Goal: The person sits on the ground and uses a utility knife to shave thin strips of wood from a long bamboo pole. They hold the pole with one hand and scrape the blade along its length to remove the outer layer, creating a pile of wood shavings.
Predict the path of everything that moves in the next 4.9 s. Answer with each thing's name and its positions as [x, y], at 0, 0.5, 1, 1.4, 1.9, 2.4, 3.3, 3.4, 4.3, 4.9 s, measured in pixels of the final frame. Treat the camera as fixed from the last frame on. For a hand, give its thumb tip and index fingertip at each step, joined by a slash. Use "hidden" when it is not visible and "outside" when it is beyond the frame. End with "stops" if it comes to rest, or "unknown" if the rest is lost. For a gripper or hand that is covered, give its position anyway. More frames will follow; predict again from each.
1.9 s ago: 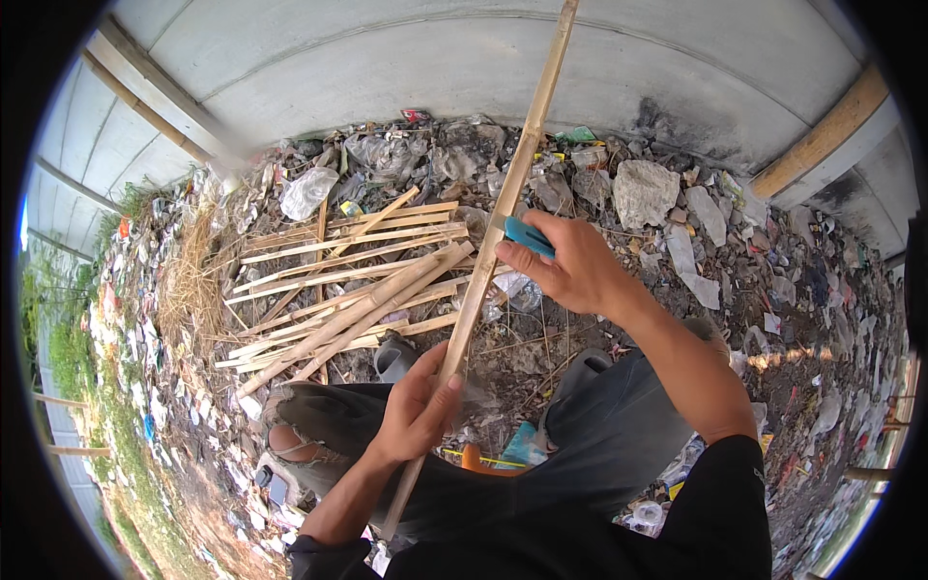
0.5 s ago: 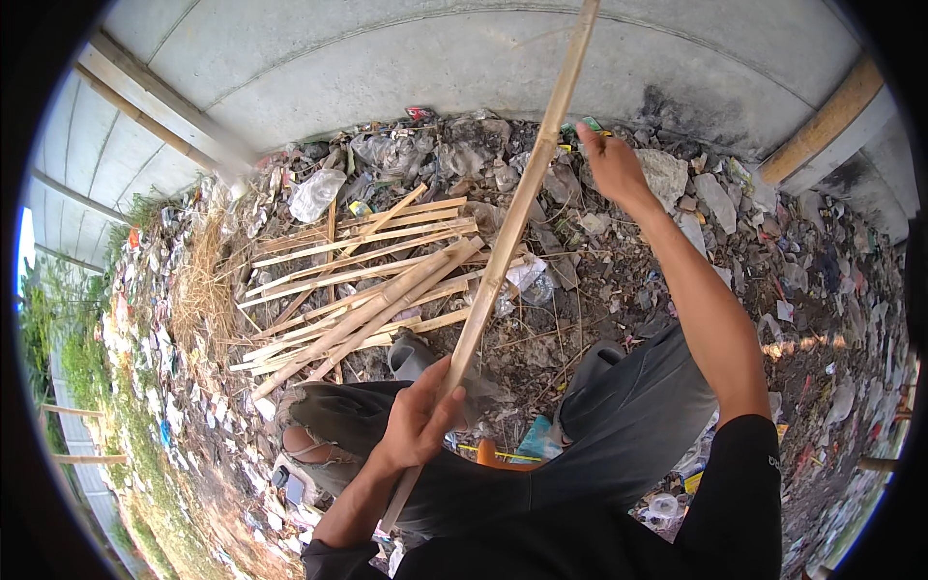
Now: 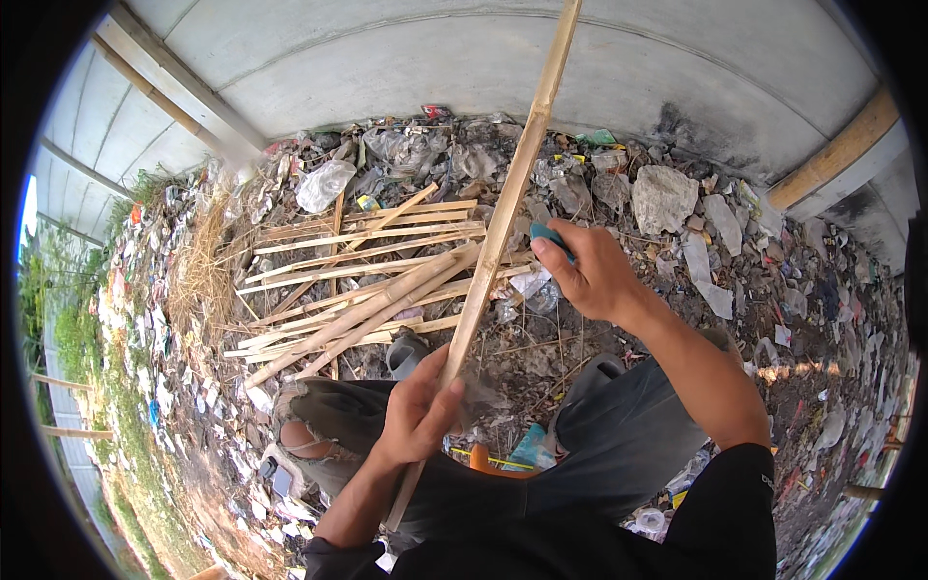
long bamboo strip: [497, 232] [503, 240] [495, 239] [500, 237] [499, 238] [547, 237] [516, 245] [518, 250] [544, 231] [546, 220]
blue utility knife: [552, 241] [536, 238] [523, 293] [489, 357] [489, 351] [634, 156] [555, 206] [563, 192] [592, 193] [579, 208]
left hand: [457, 385]/[453, 342] [458, 391]/[445, 353] [459, 386]/[471, 347] [454, 377]/[478, 354] [448, 377]/[474, 353] [466, 397]/[491, 364] [468, 382]/[485, 350] [474, 385]/[491, 353] [465, 397]/[491, 363] [479, 390]/[485, 344]
right hand: [538, 243]/[556, 256] [517, 253]/[544, 267] [506, 302]/[530, 300] [475, 371]/[502, 357] [480, 354]/[503, 342] [615, 156]/[619, 185] [545, 208]/[569, 233] [568, 181]/[588, 210] [558, 200]/[549, 219] [532, 240]/[536, 226]

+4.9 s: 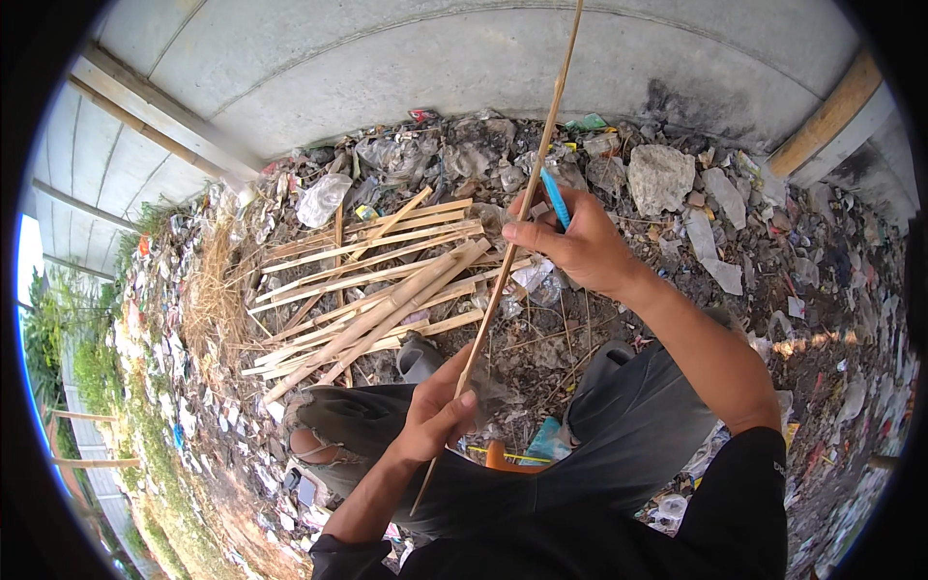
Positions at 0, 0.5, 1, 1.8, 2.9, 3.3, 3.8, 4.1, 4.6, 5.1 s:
long bamboo strip: [523, 215] [503, 214] [472, 221] [486, 213] [539, 221] [537, 226] [566, 222] [562, 219] [585, 276] [505, 258]
blue utility knife: [555, 199] [500, 296] [483, 283] [487, 306] [622, 117] [597, 132] [640, 112] [623, 129] [642, 134] [662, 139]
left hand: [472, 390]/[478, 343] [457, 377]/[468, 346] [450, 367]/[455, 338] [453, 378]/[450, 342] [472, 398]/[474, 367] [468, 407]/[469, 375] [477, 412]/[473, 376] [470, 419]/[466, 383] [404, 532]/[405, 498] [412, 512]/[403, 483]
right hand: [509, 236]/[515, 222] [487, 312]/[517, 301] [484, 269]/[517, 269] [475, 324]/[510, 312] [602, 118]/[617, 144] [581, 143]/[602, 172] [626, 109]/[639, 121] [614, 122]/[613, 145] [709, 115]/[697, 140] [653, 78]/[627, 97]

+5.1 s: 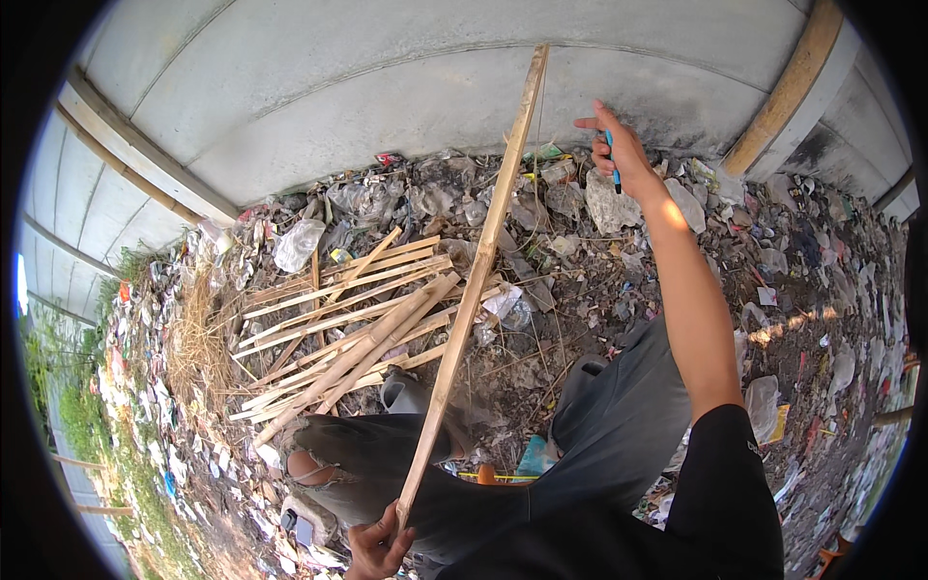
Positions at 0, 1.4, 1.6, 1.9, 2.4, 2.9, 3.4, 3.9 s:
long bamboo strip: [476, 283] [476, 236] [474, 235] [462, 235] [432, 249] [460, 254] [421, 266] [452, 253]
blue utility knife: [612, 158] [512, 199] [507, 226] [495, 240] [459, 336] [485, 233] [447, 308] [571, 146]
left hand: [411, 528]/[399, 501] [433, 496]/[404, 466] [443, 474]/[413, 440] [445, 424]/[435, 394] [431, 355]/[432, 335] [439, 388]/[447, 373] [420, 364]/[427, 360] [433, 383]/[446, 373]
right hand: [598, 104]/[578, 124] [470, 229]/[477, 241] [466, 268]/[484, 267] [457, 286]/[471, 277] [445, 350]/[475, 336] [473, 246]/[499, 264] [435, 319]/[460, 303] [570, 147]/[575, 180]

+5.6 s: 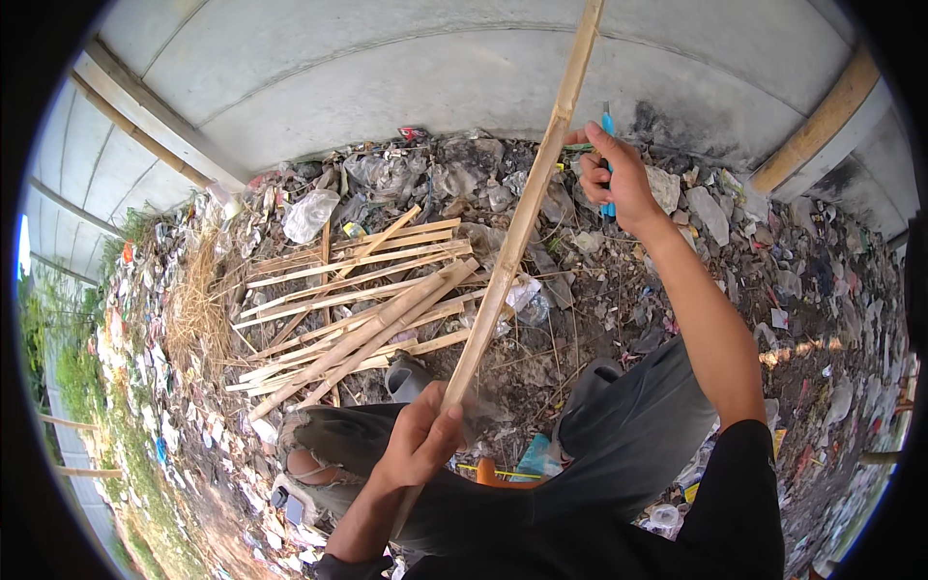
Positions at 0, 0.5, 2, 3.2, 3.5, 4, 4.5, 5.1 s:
long bamboo strip: [519, 235] [498, 244] [422, 269] [491, 265] [549, 271] [557, 267] [529, 269] [565, 275]
blue utility knife: [608, 159] [539, 222] [484, 304] [541, 184] [631, 111] [690, 108] [611, 149] [654, 114]
left hand: [456, 407]/[466, 406] [460, 392]/[461, 373] [423, 387]/[425, 349] [457, 412]/[458, 371] [471, 437]/[478, 399] [472, 439]/[484, 399] [465, 431]/[466, 392] [476, 447]/[478, 404]
right hand: [591, 128]/[561, 148] [497, 251]/[505, 254] [466, 321]/[489, 314] [534, 194]/[548, 194] [627, 113]/[631, 134] [671, 108]/[670, 115] [610, 154]/[613, 158] [648, 118]/[652, 137]

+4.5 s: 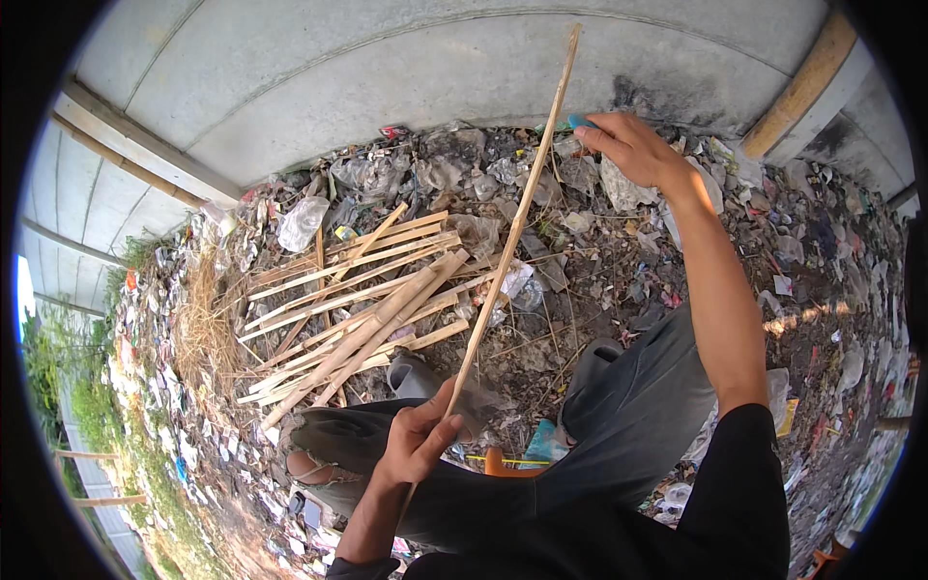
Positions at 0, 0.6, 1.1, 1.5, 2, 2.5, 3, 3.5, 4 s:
long bamboo strip: [508, 254] [546, 257] [540, 247] [460, 257] [421, 273] [464, 262] [483, 255] [487, 256] [495, 255]
blue utility knife: [583, 125] [626, 85] [567, 141] [491, 216] [443, 336] [519, 177] [532, 168] [635, 94] [616, 96]
left hand: [455, 421]/[455, 382] [469, 437]/[468, 394] [465, 428]/[474, 391] [427, 398]/[448, 363] [412, 390]/[429, 356] [440, 401]/[445, 359] [464, 405]/[446, 362] stops
right hand: [580, 129]/[587, 133] [619, 89]/[628, 108] [693, 87]/[685, 112] [475, 221]/[507, 236] [433, 339]/[468, 333] [496, 185]/[517, 197] [497, 193]/[525, 195] [587, 97]/[592, 112] [576, 102]/[584, 122]

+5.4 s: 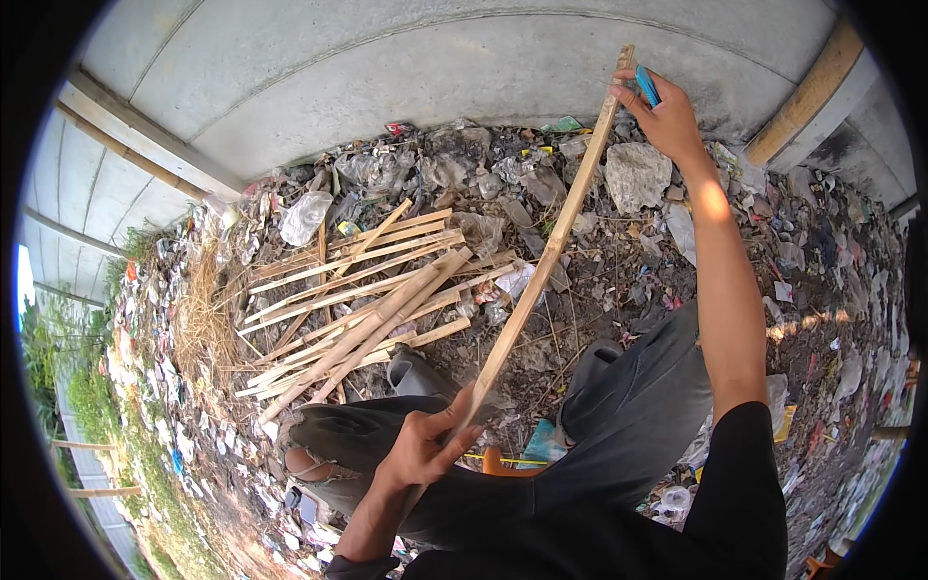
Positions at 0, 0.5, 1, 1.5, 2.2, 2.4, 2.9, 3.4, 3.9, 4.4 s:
long bamboo strip: [551, 254] [557, 263] [438, 266] [445, 270] [441, 259] [444, 263] [494, 251] [467, 242] [448, 254] [441, 270]
blue utility knife: [647, 87] [727, 103] [460, 280] [486, 247] [452, 319] [462, 254] [638, 83] [533, 172] [471, 281] [454, 306]
left hand: [472, 435]/[468, 389] [482, 431]/[475, 386] [439, 389]/[425, 353] [453, 392]/[434, 349] [434, 385]/[421, 343] [433, 388]/[423, 347] [441, 412]/[438, 371] [443, 401]/[439, 350] [436, 384]/[437, 339] [432, 385]/[436, 346]
right hand: [615, 90]/[619, 75] [700, 86]/[698, 101] [446, 319]/[476, 312] [457, 265]/[462, 276] [448, 330]/[469, 316] [453, 277]/[478, 270] [622, 83]/[625, 113] [494, 202]/[502, 196] [450, 307]/[467, 284] [441, 321]/[473, 302]

